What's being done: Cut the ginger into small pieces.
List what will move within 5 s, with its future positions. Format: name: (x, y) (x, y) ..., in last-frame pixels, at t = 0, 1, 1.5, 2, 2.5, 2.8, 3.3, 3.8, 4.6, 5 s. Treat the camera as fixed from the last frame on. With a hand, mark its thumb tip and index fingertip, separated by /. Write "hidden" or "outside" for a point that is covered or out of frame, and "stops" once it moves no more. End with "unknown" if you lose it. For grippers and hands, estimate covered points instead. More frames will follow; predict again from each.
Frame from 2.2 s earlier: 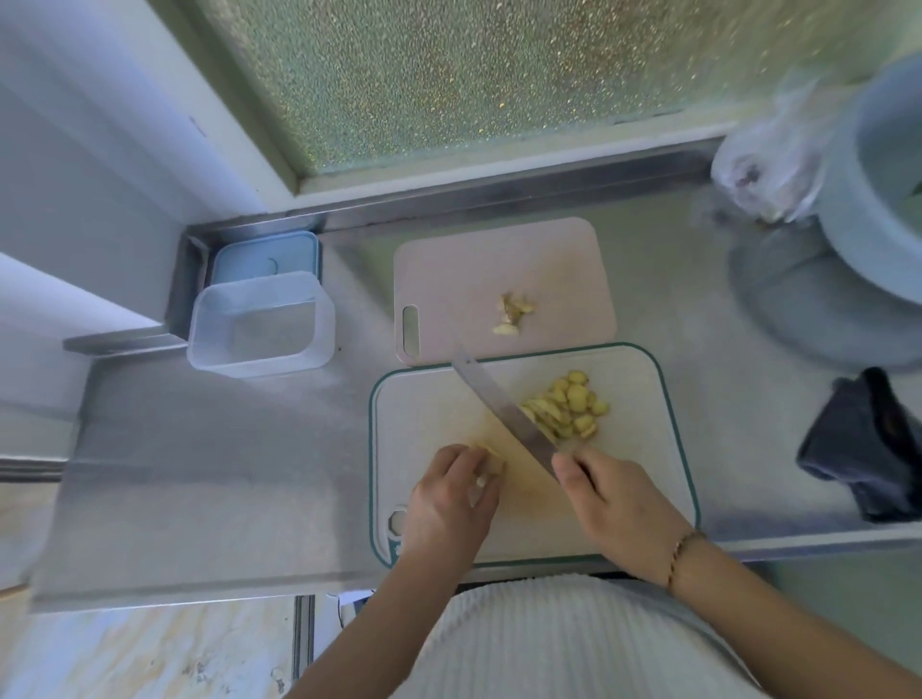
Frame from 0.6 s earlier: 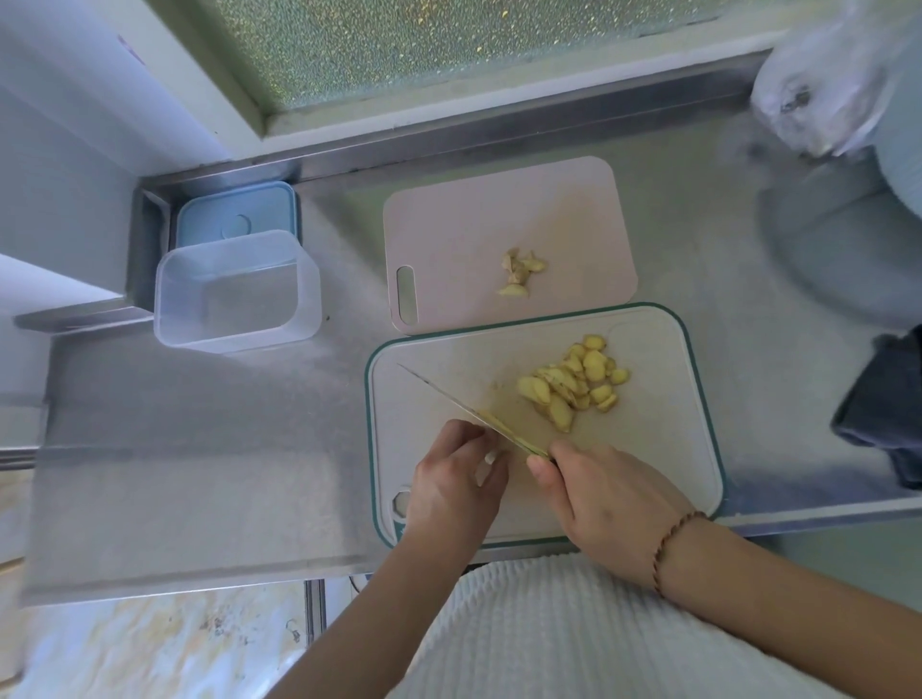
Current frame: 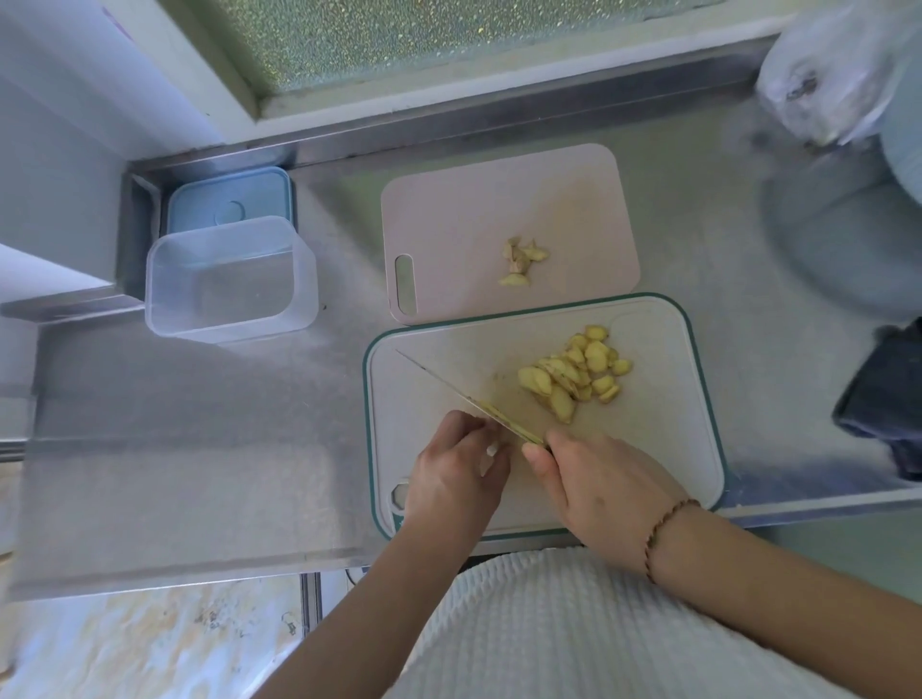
steel kitchen cleaver: (474, 402) (482, 403) (513, 377) (483, 405) (479, 410) (478, 408) (464, 390) (482, 380) (476, 404) (459, 399)
left hand: (503, 450)/(499, 439) (507, 439)/(498, 435) (502, 447)/(495, 433) (499, 432)/(501, 431) stops
right hand: (528, 442)/(551, 471) (524, 442)/(552, 474) (565, 411)/(585, 453) (546, 456)/(576, 486) (540, 460)/(561, 476) (534, 456)/(557, 475) (512, 432)/(545, 465) (538, 415)/(558, 454) (540, 458)/(560, 482) (513, 444)/(539, 466)

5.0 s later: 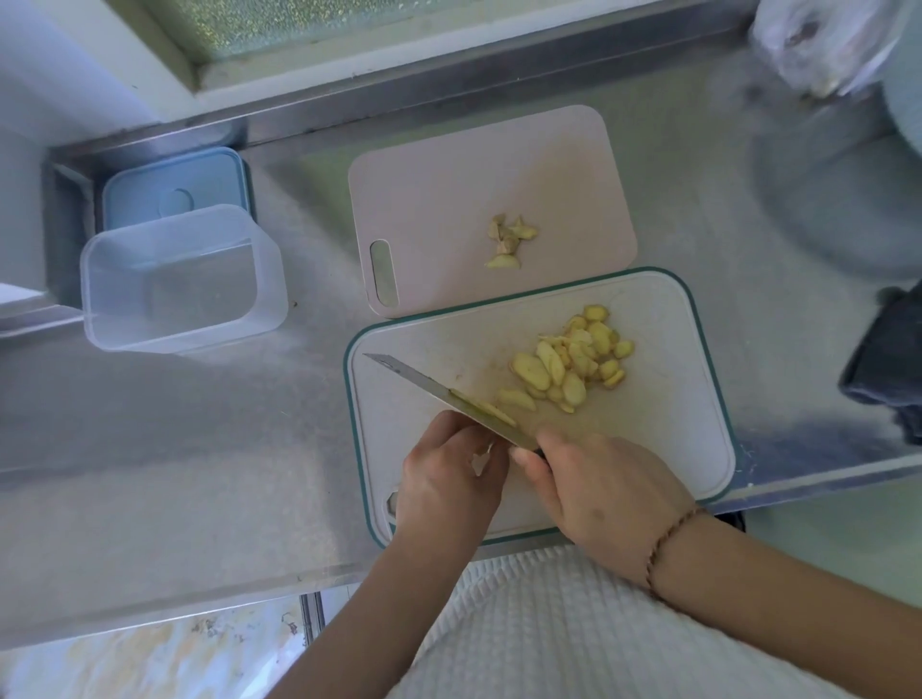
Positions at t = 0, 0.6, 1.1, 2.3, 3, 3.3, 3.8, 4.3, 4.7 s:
steel kitchen cleaver: (455, 402) (445, 383) (474, 398) (462, 386) (490, 363) (473, 407) (456, 393) (490, 418) (447, 389)
right hand: (520, 448)/(547, 468) (492, 417)/(519, 442) (545, 460)/(576, 489) (510, 435)/(529, 470) (551, 414)/(572, 455) (547, 477)/(570, 503) (514, 446)/(536, 472) (543, 475)/(575, 512) (499, 433)/(526, 453)

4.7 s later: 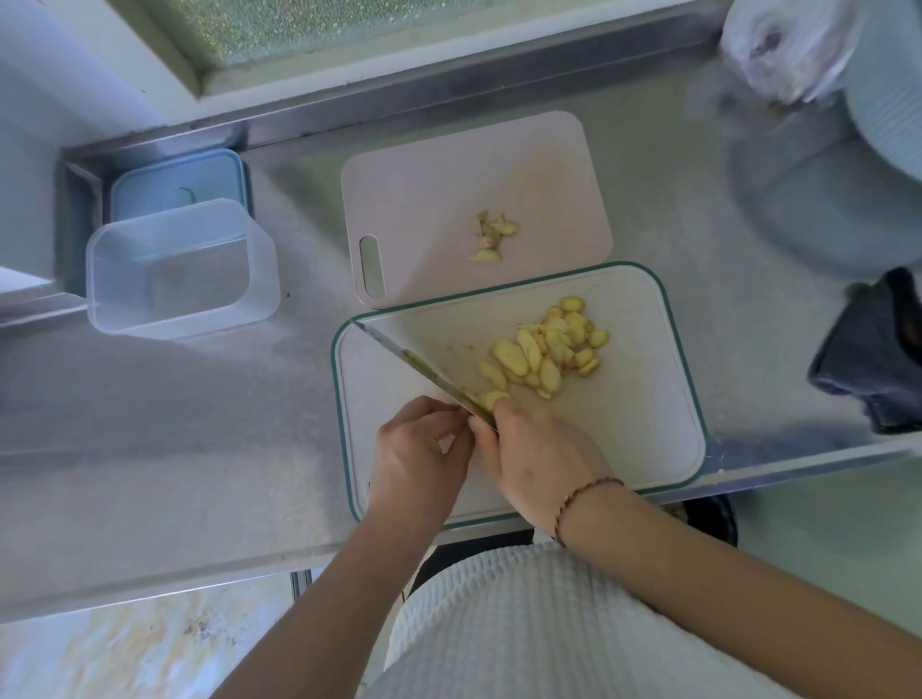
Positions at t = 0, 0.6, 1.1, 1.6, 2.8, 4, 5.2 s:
steel kitchen cleaver: (425, 370) (452, 384) (451, 392) (447, 389) (452, 369) (434, 384) (435, 373)
right hand: (473, 412)/(500, 433) (514, 433)/(549, 475) (508, 446)/(545, 480) (501, 436)/(534, 473) (504, 405)/(523, 449) (485, 429)/(519, 465) (491, 421)/(525, 463)

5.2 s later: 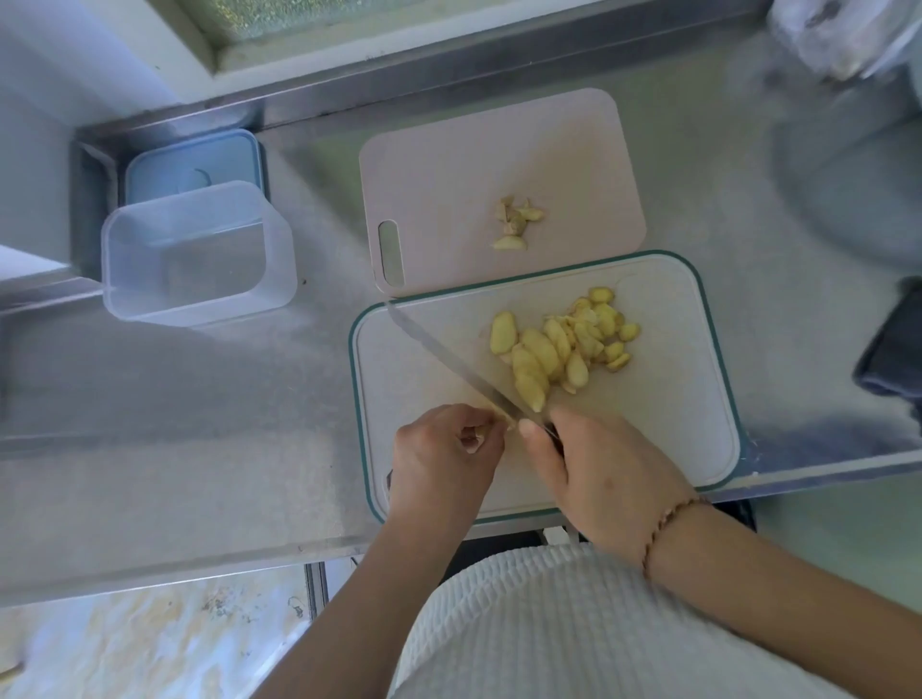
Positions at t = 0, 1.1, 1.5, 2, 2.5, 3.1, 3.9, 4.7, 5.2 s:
steel kitchen cleaver: (460, 368) (465, 394) (447, 379) (475, 352) (481, 356) (458, 403) (453, 401) (461, 409) (462, 364)
chunk of ginger: (496, 418) (489, 419) (488, 420) (494, 423) (488, 429) stops
left hand: (495, 424)/(493, 421) (484, 420)/(485, 443) (475, 425)/(481, 450) (501, 429)/(491, 425) (498, 433)/(492, 419) (497, 433)/(485, 445) (489, 441)/(485, 448) (486, 434)/(483, 444) (493, 435)/(489, 426)
right hand: (518, 420)/(554, 464) (522, 444)/(553, 477) (501, 423)/(529, 447) (523, 390)/(554, 438) (530, 407)/(554, 452) (537, 451)/(523, 456) (529, 453)/(515, 449) (525, 449)/(531, 455) (523, 413)/(554, 462)

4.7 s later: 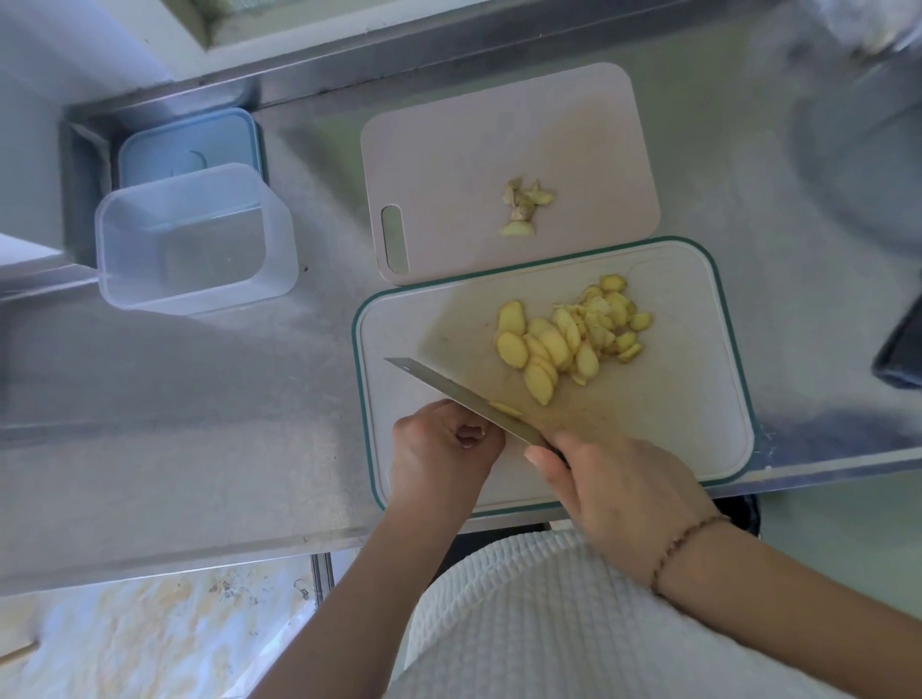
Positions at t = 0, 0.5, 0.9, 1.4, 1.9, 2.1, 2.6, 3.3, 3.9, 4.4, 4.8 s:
steel kitchen cleaver: (468, 401) (469, 355) (469, 395) (467, 402) (476, 410) (427, 376) (467, 396) (463, 402) (465, 382) (467, 389) (470, 393)
left hand: (493, 426)/(491, 436) (501, 427)/(496, 418) (504, 430)/(494, 427) (502, 431)/(491, 437) (495, 431)/(486, 441) (481, 428)/(476, 443) (499, 430)/(492, 423) (496, 420)/(475, 446) (490, 427)/(486, 423) stops
right hand: (534, 444)/(540, 448) (534, 407)/(564, 457) (553, 455)/(544, 465) (547, 461)/(538, 452) (536, 451)/(550, 457) (482, 412)/(515, 435) (546, 456)/(545, 467) (542, 465)/(540, 452) (534, 431)/(545, 457) (545, 446)/(544, 463) (552, 452)/(543, 459)

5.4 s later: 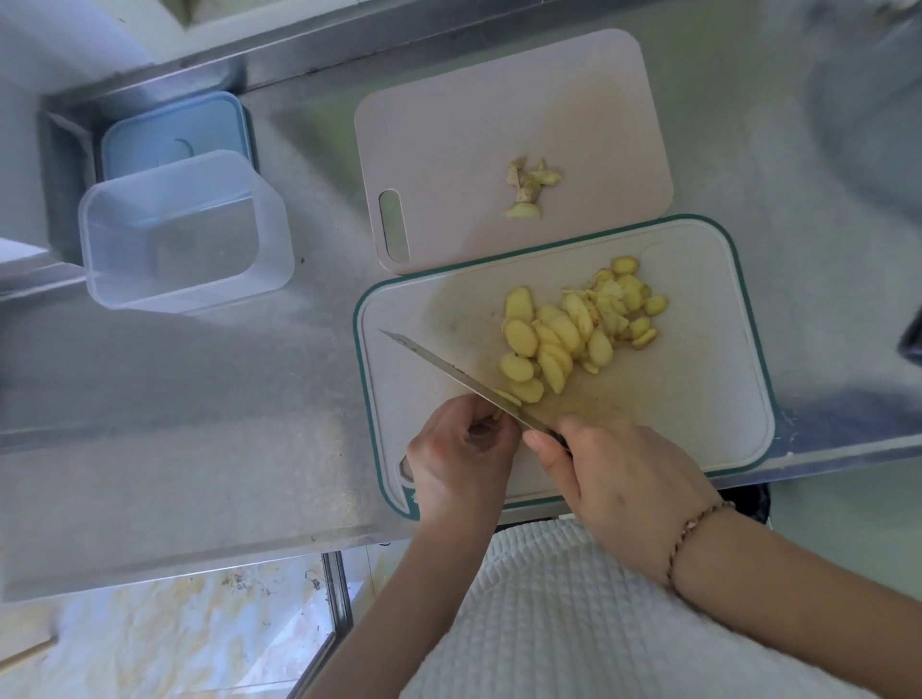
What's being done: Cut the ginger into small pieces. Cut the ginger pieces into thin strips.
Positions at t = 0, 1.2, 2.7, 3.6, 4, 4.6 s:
steel kitchen cleaver: (467, 380) (577, 279) (751, 288) (833, 310) (826, 314) (796, 324)
chunk of ginger: (498, 412) (471, 364) (514, 196) stops
pile of ginger slices: (578, 326) (578, 326) (553, 308) (473, 340) stops
left hand: (504, 419)/(497, 423) (471, 367)/(473, 354) (553, 330)/(548, 293) (626, 352)/(623, 341) (630, 335)/(637, 330) (567, 293)/(591, 287)
right hand: (545, 439)/(549, 452) (643, 341)/(663, 411) (827, 348)/(823, 423) (906, 384)/(875, 465) (890, 380)/(877, 468) (854, 382)/(859, 470)

